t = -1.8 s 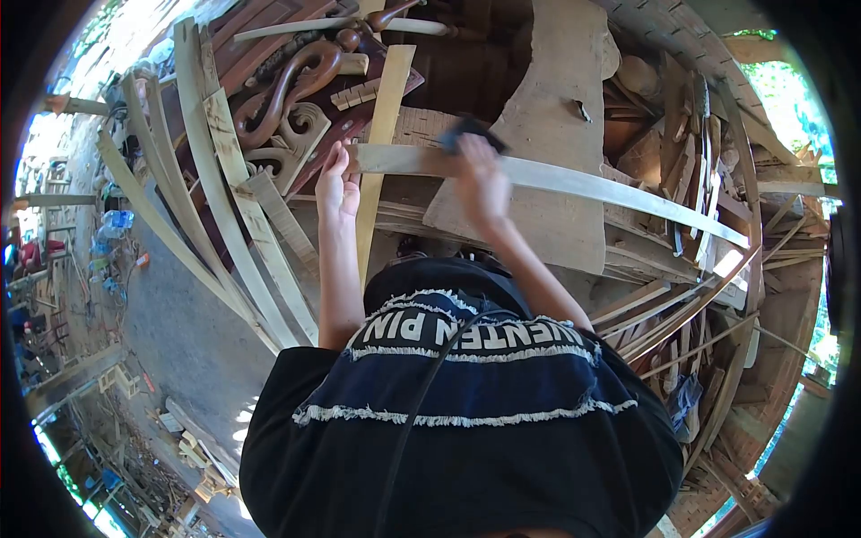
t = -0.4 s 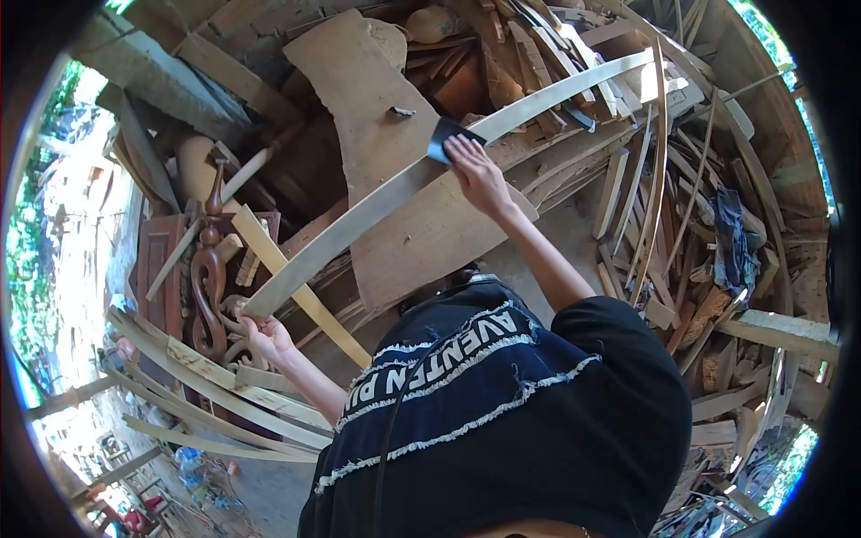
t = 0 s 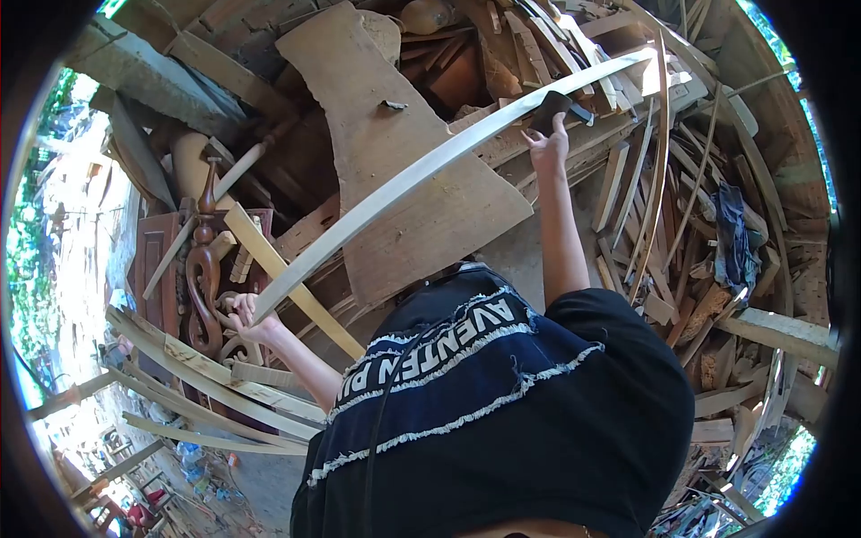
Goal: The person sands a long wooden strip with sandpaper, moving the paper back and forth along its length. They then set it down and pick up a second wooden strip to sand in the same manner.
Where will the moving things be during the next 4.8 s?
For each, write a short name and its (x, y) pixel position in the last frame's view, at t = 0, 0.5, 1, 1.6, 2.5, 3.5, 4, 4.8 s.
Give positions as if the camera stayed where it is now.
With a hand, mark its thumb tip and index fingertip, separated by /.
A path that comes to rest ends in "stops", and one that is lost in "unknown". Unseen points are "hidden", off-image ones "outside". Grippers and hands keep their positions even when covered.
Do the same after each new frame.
long pale wooden strip: (430, 163) (440, 168) (436, 173) (430, 176) (404, 189) (438, 169) (421, 181) (392, 191)
dark sandpaper piece: (552, 110) (527, 98) (481, 126) (469, 129) (405, 155) (529, 101) (497, 113) (354, 204)
left hand: (226, 314)/(226, 301) (254, 318)/(263, 294) (253, 320)/(260, 299) (251, 320)/(258, 299) (249, 315)/(257, 293) (254, 316)/(261, 296) (255, 315)/(261, 295) (245, 318)/(254, 291)
right hand: (556, 112)/(547, 108) (520, 107)/(524, 99) (486, 139)/(480, 126) (483, 145)/(475, 133) (421, 178)/(409, 166) (519, 113)/(521, 107) (501, 132)/(496, 123) (369, 224)/(359, 212)

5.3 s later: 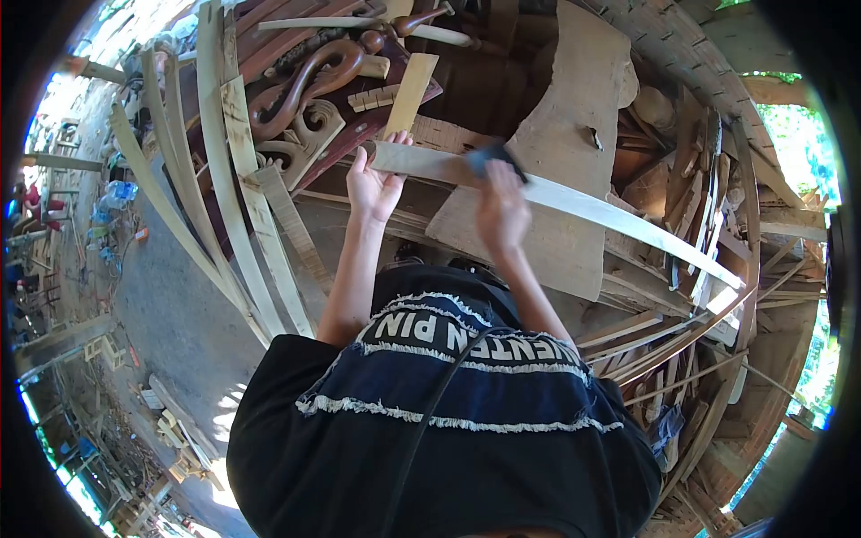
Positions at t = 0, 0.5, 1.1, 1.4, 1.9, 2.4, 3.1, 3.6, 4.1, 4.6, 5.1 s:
long pale wooden strip: (565, 200) (553, 196) (548, 193) (555, 194) (575, 195) (584, 205) (571, 203) (586, 213) (569, 211) (569, 210) (554, 204)
dark sandpaper piece: (494, 161) (478, 154) (402, 141) (473, 158) (473, 188) (510, 181) (619, 205) (580, 204) (623, 218) (624, 213) (637, 222)
left hand: (356, 147)/(394, 135) (346, 149)/(395, 134) (336, 156)/(389, 140) (335, 153)/(399, 137) (341, 136)/(402, 126) (388, 144)/(395, 130) (365, 139)/(375, 131) (361, 151)/(364, 132) (344, 150)/(361, 140) (343, 150)/(362, 145) (348, 149)/(366, 146)
right hand: (484, 188)/(494, 169) (465, 176)/(473, 158) (398, 168)/(400, 145) (462, 182)/(467, 160) (482, 213)/(478, 188) (514, 208)/(515, 184) (608, 224)/(613, 212) (580, 223)/(587, 206) (621, 233)/(626, 224) stops

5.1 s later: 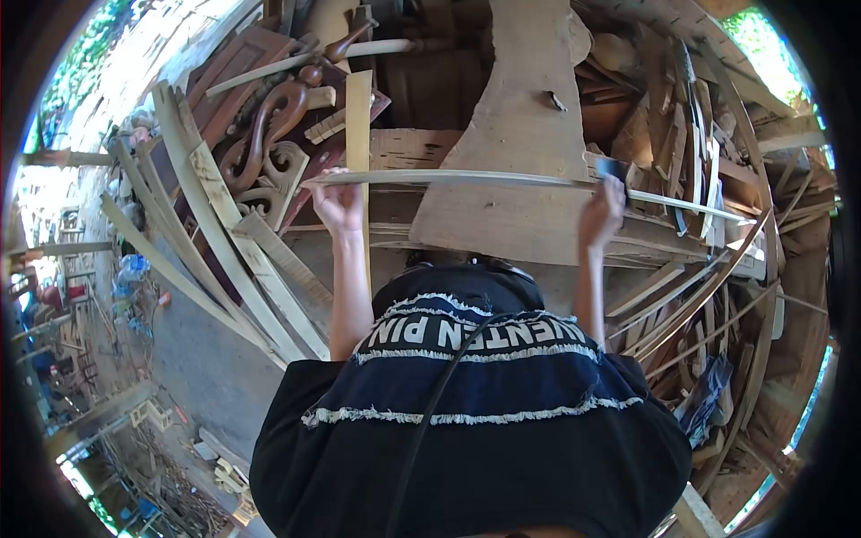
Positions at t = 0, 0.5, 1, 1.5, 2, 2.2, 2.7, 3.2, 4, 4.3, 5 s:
long pale wooden strip: (518, 179) (505, 178) (521, 178) (496, 178) (498, 185) (492, 182) (499, 182) (505, 180) (516, 182) (543, 180) (560, 188)
dark sandpaper piece: (611, 172) (601, 178) (478, 163) (380, 164) (341, 178) (409, 165) (409, 168) (390, 170) (535, 161) (492, 168) (638, 200)
left hand: (307, 183)/(321, 175) (303, 184)/(322, 173) (302, 178)/(324, 169) (307, 177)/(326, 158) (312, 186)/(329, 170) (308, 181)/(329, 162) (310, 181)/(331, 164) (311, 181)/(330, 169) (311, 181)/(331, 174) (299, 180)/(336, 170) (343, 161)/(342, 174)
right hand: (596, 187)/(598, 175) (581, 183)/(585, 171) (475, 188)/(473, 168) (392, 191)/(378, 167) (364, 199)/(343, 179) (414, 192)/(404, 169) (418, 193)/(397, 171) (411, 192)/(387, 171) (523, 184)/(521, 160) (503, 194)/(496, 172) (619, 209)/(627, 198)

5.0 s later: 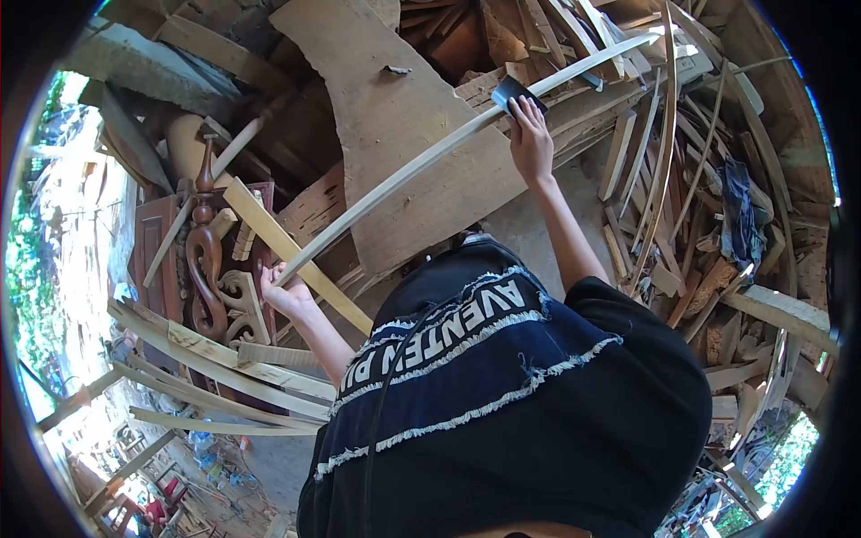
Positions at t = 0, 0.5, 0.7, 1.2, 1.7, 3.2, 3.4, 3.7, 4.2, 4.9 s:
long pale wooden strip: (447, 143) (448, 143) (439, 148) (440, 161) (434, 169) (386, 179) (382, 188) (396, 170) (402, 168) (403, 166)
dark sandpaper piece: (517, 98) (524, 82) (482, 105) (527, 81) (582, 84) (359, 208) (487, 114) (364, 194) (383, 157) (448, 130)
left hand: (263, 266)/(268, 277) (272, 273)/(272, 278) (251, 293)/(250, 300) (220, 353)/(219, 356) (202, 372)/(200, 370) (255, 267)/(270, 264) (260, 264)/(275, 262) (258, 258)/(273, 257) stops
right hand: (506, 120)/(506, 104) (526, 101)/(525, 90) (493, 125)/(488, 109) (528, 109)/(526, 89) (579, 103)/(573, 95) (381, 224)/(366, 212) (474, 133)/(471, 120) (387, 203)/(376, 193) (394, 179)/(388, 168) (455, 150)/(451, 137)

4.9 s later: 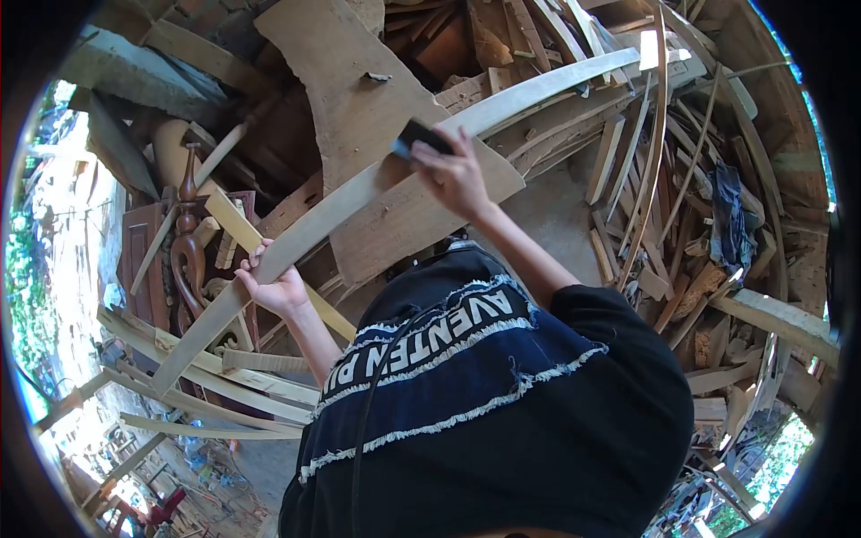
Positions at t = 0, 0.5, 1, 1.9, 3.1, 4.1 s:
long pale wooden strip: (377, 179) (390, 169) (391, 174) (378, 187) (327, 219) (324, 222)
dark sandpaper piece: (421, 143) (478, 107) (537, 85) (437, 144) (354, 176) (458, 119)
right hand: (427, 163)/(424, 150) (474, 129)/(472, 117) (520, 93)/(523, 86) (445, 160)/(436, 147) (370, 191)/(363, 180) (440, 138)/(441, 126)

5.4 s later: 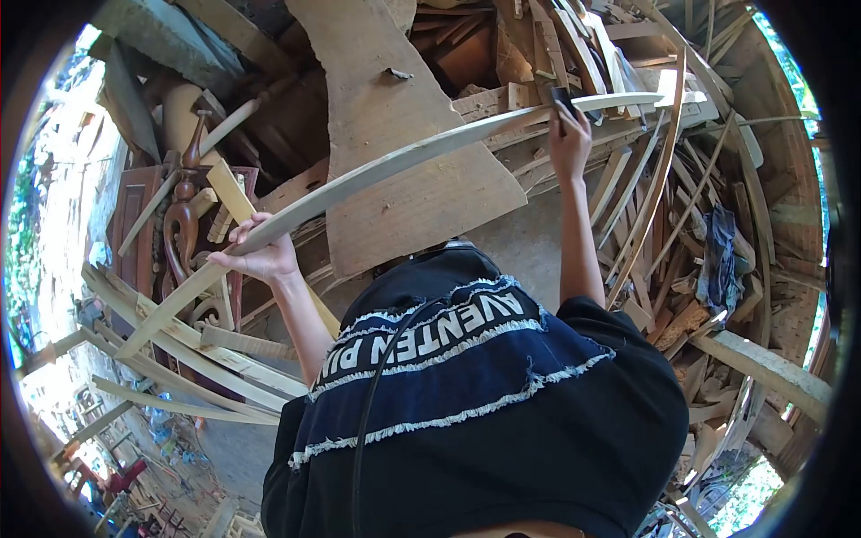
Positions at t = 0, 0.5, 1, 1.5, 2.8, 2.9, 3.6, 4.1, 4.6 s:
long pale wooden strip: (390, 164) (366, 178) (339, 197) (319, 207) (342, 198) (356, 194) (392, 176) (407, 167) (411, 165)
dark sandpaper piece: (562, 104) (568, 109) (499, 114) (331, 181) (519, 124) (459, 134) (518, 128) (568, 111) (606, 112)
left hand: (208, 262)/(229, 240) (219, 266)/(238, 220) (225, 251)/(249, 235) (240, 241)/(249, 223) (251, 243)/(260, 243) (254, 238)/(262, 236) (257, 237)/(265, 236) (254, 240)/(262, 239) (244, 242)/(259, 241)
right hand: (549, 116)/(551, 106) (559, 114)/(561, 108) (501, 129)/(501, 121) (337, 203)/(336, 195) (503, 133)/(505, 125) (449, 159)/(448, 151) (513, 146)/(512, 135) (555, 127)/(559, 117) (590, 117)/(594, 110)

